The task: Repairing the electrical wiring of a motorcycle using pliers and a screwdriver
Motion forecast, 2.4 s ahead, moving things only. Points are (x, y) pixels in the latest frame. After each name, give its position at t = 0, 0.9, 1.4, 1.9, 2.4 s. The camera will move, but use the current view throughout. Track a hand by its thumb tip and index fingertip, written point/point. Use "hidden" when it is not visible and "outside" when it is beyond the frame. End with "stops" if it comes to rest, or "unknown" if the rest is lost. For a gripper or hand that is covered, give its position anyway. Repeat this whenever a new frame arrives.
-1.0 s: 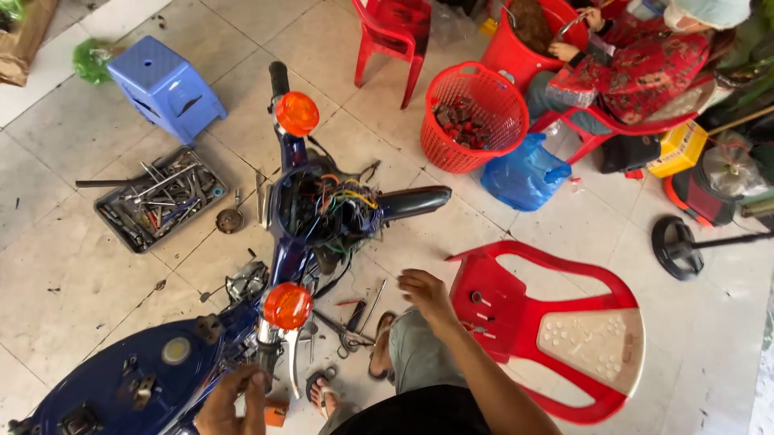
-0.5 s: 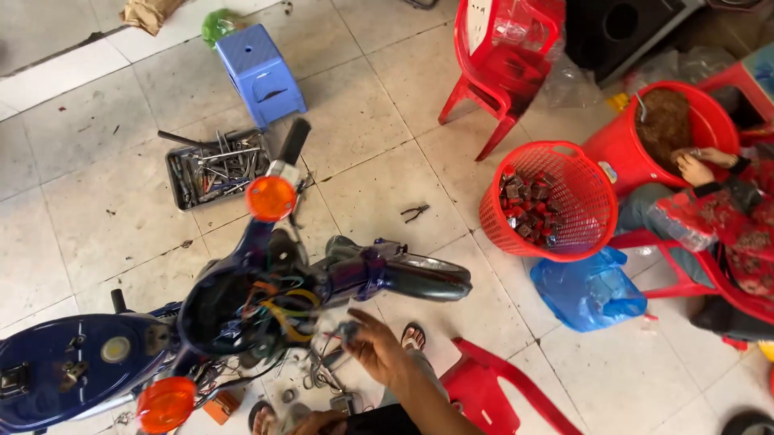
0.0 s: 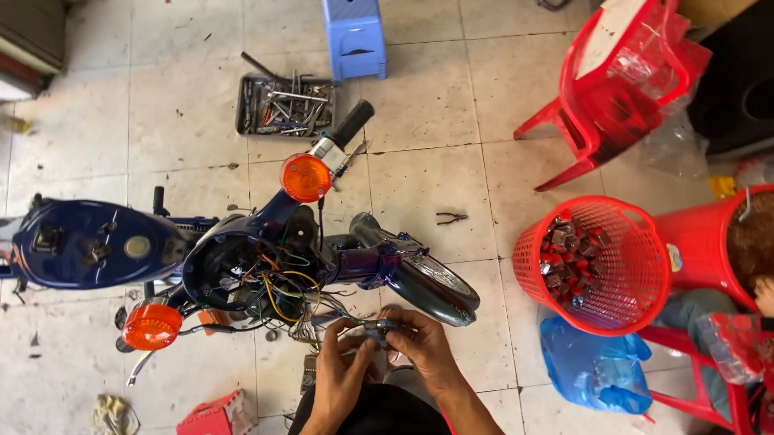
left hand: (371, 347)/(352, 325) (366, 346)/(367, 335) (385, 345)/(371, 325) (376, 349)/(364, 329) (389, 336)/(369, 318)
right hand: (386, 339)/(383, 318) (400, 328)/(385, 321) (391, 335)/(382, 325) (377, 337)/(369, 332) (386, 325)/(375, 323)

